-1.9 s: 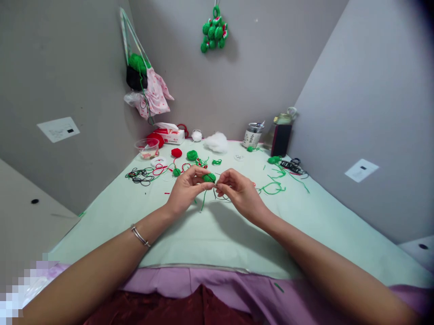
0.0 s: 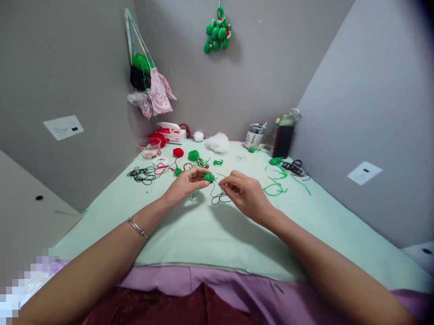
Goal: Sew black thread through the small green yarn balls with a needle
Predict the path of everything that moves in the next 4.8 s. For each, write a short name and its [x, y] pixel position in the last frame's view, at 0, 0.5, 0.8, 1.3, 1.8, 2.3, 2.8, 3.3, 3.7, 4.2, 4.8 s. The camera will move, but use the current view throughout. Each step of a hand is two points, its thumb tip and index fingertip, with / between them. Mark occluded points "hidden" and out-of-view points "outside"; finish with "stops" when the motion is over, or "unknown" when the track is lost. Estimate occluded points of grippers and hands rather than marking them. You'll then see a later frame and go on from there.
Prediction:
small green yarn ball: [209, 178] [210, 179] [211, 179] [213, 181] [212, 187] [204, 179] [212, 182] [208, 180] [188, 167] [174, 160] [208, 177]
sewing needle: [218, 183] [218, 183] [217, 184] [219, 184] [240, 159] [352, 123] [219, 180] [237, 166] [334, 124] [390, 138] [224, 178]
long black thread: [219, 197] [219, 197] [221, 196] [219, 198] [223, 194] [277, 165] [228, 197] [233, 191] [261, 173] [296, 150] [224, 193]
left hand: [210, 183]/[212, 174] [212, 184]/[212, 175] [213, 184]/[212, 177] [217, 187]/[213, 179] [215, 193]/[215, 186] [206, 185]/[208, 177] [213, 184]/[215, 178] [210, 183]/[211, 178] [191, 171]/[193, 164] [177, 164]/[180, 158] [210, 184]/[210, 173]
right hand: [224, 185]/[221, 190] [224, 186]/[221, 192] [219, 184]/[219, 189] [221, 187]/[223, 186] [245, 160]/[244, 165] [343, 128]/[349, 131] [223, 183]/[222, 184] [239, 169]/[236, 167] [322, 129]/[327, 133] [392, 130]/[393, 135] [234, 177]/[228, 181]

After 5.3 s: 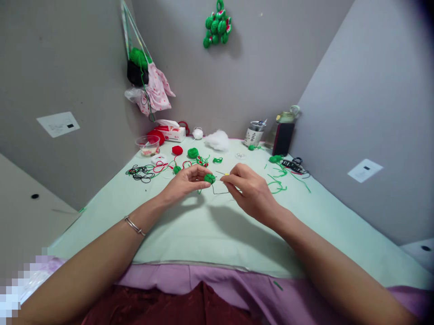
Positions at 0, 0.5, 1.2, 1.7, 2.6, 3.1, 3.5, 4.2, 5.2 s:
small green yarn ball: [210, 179] [210, 180] [209, 181] [211, 182] [214, 184] [210, 183] [184, 165] [215, 182] [210, 180]
left hand: [212, 184]/[211, 175] [214, 186]/[208, 178] [213, 187]/[210, 179] [213, 190]/[210, 180] [218, 190]/[212, 182] [215, 188]/[211, 184] [191, 169]/[186, 166] [216, 188]/[222, 177] [213, 186]/[213, 170]
right hand: [227, 180]/[222, 186] [226, 182]/[219, 185] [227, 182]/[221, 186] [225, 185]/[218, 187] [224, 183]/[217, 181] [231, 172]/[228, 175] unknown

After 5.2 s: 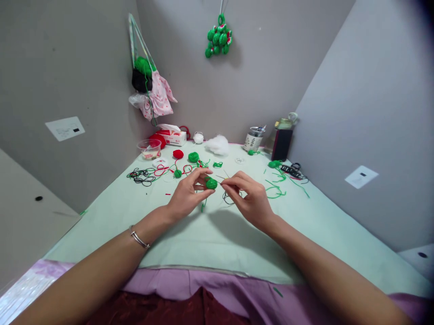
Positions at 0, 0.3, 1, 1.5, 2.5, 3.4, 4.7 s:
small green yarn ball: [211, 184] [211, 187] [207, 175] [209, 176] [208, 179] [212, 185] [208, 191]
sewing needle: [219, 182] [219, 183] [217, 181] [219, 183] [215, 187] [218, 188] [377, 139]
long black thread: [228, 198] [227, 198] [226, 196] [226, 197] [225, 201] [224, 203] [279, 171]
left hand: [214, 190]/[214, 175] [210, 192]/[213, 181] [211, 180]/[211, 170] [212, 181]/[211, 173] [213, 184]/[206, 176] [219, 191]/[211, 185] [208, 196]/[213, 188]
right hand: [225, 186]/[220, 188] [224, 185]/[221, 188] [228, 183]/[221, 173] [225, 187]/[220, 190] [221, 191]/[218, 195] [218, 189]/[219, 190] [366, 142]/[376, 139]

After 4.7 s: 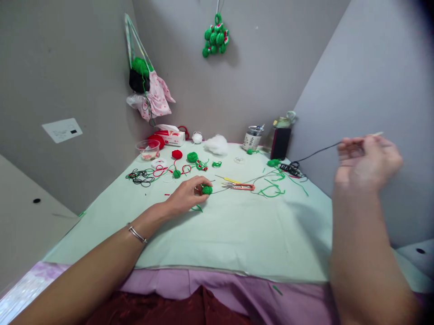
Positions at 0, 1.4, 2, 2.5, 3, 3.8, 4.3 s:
small green yarn ball: [207, 190] [217, 191] [213, 187] [211, 183] [216, 189] [209, 182] [209, 180]
sewing needle: [375, 135] [224, 187] [219, 186] [217, 186] [231, 171] [219, 183] [220, 182]
long black thread: [278, 170] [233, 198] [230, 193] [227, 196] [235, 192] [225, 196] [223, 195]
left hand: [207, 196]/[212, 188] [217, 196]/[217, 191] [214, 192]/[214, 185] [215, 187]/[212, 179] [216, 190]/[217, 185] [214, 187]/[211, 179] [214, 185]/[209, 177]
right hand: [364, 139]/[374, 136] [224, 187]/[225, 190] [222, 188]/[220, 192] [221, 187]/[218, 192] [236, 171]/[228, 171] [225, 186]/[218, 187] [225, 185]/[220, 189]

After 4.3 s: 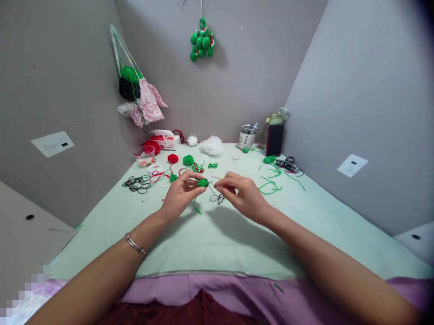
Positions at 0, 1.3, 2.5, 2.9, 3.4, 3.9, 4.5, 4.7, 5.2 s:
small green yarn ball: [203, 183] [206, 186] [203, 186] [200, 184] [192, 180] [206, 189] [207, 191] [209, 191] [211, 193]
sewing needle: [213, 184] [212, 186] hidden [282, 154] [405, 107] [216, 185] [215, 190] [215, 188] [218, 190]
long black thread: [217, 197] [219, 198] hidden [242, 197] [290, 165] [221, 202] [218, 204] [221, 202] [225, 203]
left hand: [207, 188]/[203, 180] [209, 191]/[206, 183] [205, 191]/[204, 182] [203, 189]/[202, 180] [194, 185]/[193, 176] [208, 192]/[208, 183] [210, 195]/[210, 187] [210, 195]/[210, 187] [209, 196]/[216, 187]

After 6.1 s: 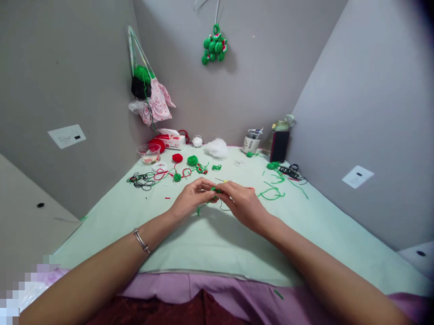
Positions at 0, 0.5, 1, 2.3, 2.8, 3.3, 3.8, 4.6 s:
small green yarn ball: [216, 190] [212, 191] [184, 170] [211, 190] [211, 185] [212, 184] [213, 186] [214, 190]
sewing needle: [222, 187] [222, 184] [358, 138] [218, 190] [218, 188] [221, 187] [220, 188] hidden
long black thread: [224, 206] [226, 205] [273, 154] [225, 203] [225, 202] [227, 202] [227, 203] [216, 206]
left hand: [219, 193]/[217, 189] [217, 193]/[214, 190] [188, 173]/[187, 169] [216, 197]/[217, 187] [216, 192]/[213, 183] [213, 189]/[214, 180] [214, 191]/[216, 184] [220, 196]/[217, 189]
right hand: [219, 195]/[216, 195] [231, 185]/[230, 189] [349, 138]/[352, 144] [222, 191]/[219, 196] [224, 188]/[218, 189] [228, 187]/[223, 189] [227, 189]/[221, 191] [223, 194]/[218, 197]

